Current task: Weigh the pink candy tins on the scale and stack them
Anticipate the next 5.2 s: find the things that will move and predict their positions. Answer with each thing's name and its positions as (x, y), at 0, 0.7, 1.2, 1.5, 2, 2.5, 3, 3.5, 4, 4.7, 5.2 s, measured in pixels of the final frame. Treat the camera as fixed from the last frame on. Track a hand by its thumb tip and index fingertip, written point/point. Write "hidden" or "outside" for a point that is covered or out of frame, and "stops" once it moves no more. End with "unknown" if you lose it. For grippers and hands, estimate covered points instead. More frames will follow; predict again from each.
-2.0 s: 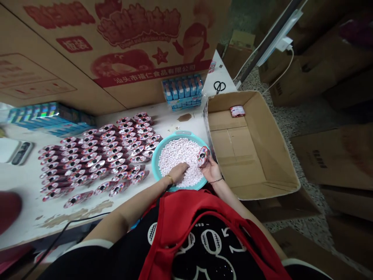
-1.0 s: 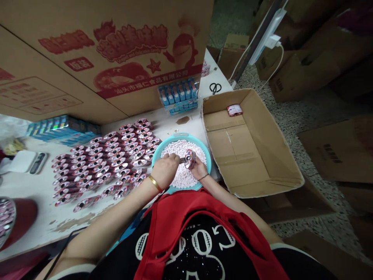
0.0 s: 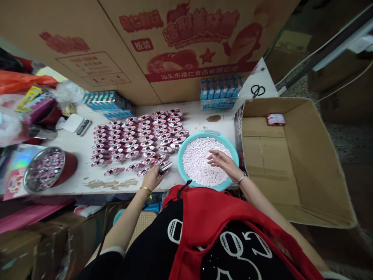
metal scoop: (166, 167) (210, 140) (212, 155) (214, 165) (209, 160) (210, 151) (209, 156) (208, 160) (215, 156) (204, 157) (203, 162)
pink oval candy tin: (276, 119) (274, 110) (273, 122) (246, 149) (217, 161) (219, 160) (226, 156) (222, 156) (213, 158) (218, 162) (173, 167)
left hand: (164, 174)/(162, 168) (199, 145)/(205, 144) (203, 167)/(212, 165) (201, 167)/(209, 164) (198, 161)/(202, 159) (200, 153)/(202, 152) (204, 167)/(209, 168) (197, 162)/(202, 158) (205, 156)/(209, 154) (200, 161)/(203, 151) (172, 172)/(172, 163)
right hand: (214, 156)/(210, 152) (269, 111)/(280, 106) (270, 120)/(276, 116) (256, 147)/(256, 144) (224, 157)/(221, 157) (226, 157)/(226, 155) (233, 156)/(229, 154) (227, 156)/(226, 153) (219, 158)/(218, 155) (225, 161)/(221, 159) (191, 168)/(188, 162)

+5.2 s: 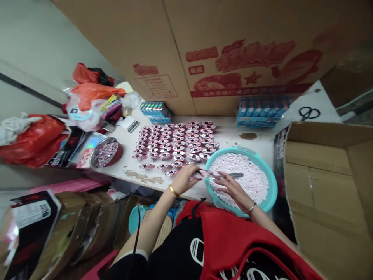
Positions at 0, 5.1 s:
pink oval candy tin: (201, 173) (189, 178)
white digital scale: (130, 124) (128, 134)
left hand: (200, 178)/(201, 170) (129, 139)/(129, 139)

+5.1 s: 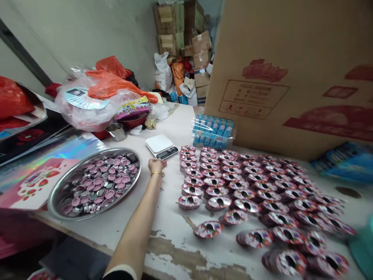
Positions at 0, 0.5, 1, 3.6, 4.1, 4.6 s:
white digital scale: (161, 146) (161, 167) (160, 202) (164, 209) stops
pink oval candy tin: (209, 229) (209, 229) (209, 229) (218, 227) (219, 232) (166, 194)

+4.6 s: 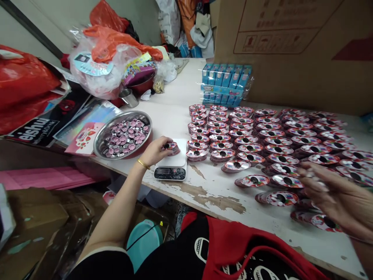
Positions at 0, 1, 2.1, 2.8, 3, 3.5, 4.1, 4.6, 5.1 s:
left hand: (173, 149)/(174, 142) (152, 149)/(152, 147) (147, 163)/(148, 164) (147, 163)/(148, 164) (147, 163)/(147, 164) (147, 163)/(148, 164) (148, 163)/(148, 165) (165, 148)/(163, 145) (169, 153)/(166, 138)
right hand: (311, 166)/(305, 164) (189, 161)/(192, 163) (165, 137)/(164, 141) (177, 159)/(181, 163) (165, 144)/(163, 146) (163, 141)/(160, 142) (192, 181)/(192, 182) (196, 181)/(198, 186) (196, 179)/(198, 186)

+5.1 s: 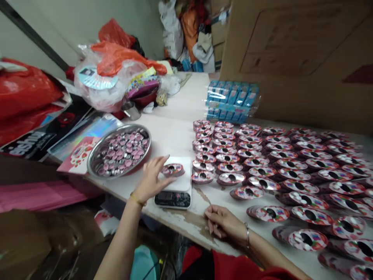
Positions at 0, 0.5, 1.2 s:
pink oval candy tin: (173, 170) (179, 124) (187, 119)
left hand: (174, 178)/(171, 161) (178, 123)/(179, 120) (185, 132)/(186, 121)

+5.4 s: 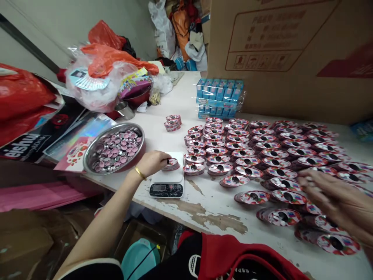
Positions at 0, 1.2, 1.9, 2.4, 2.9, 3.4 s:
left hand: (168, 160)/(171, 159) (142, 176)/(138, 170) stops
right hand: (312, 172)/(304, 171) (167, 162)/(165, 161) (164, 159)/(166, 159) (161, 161)/(160, 160) (175, 165)/(177, 164) (180, 197)/(189, 200)

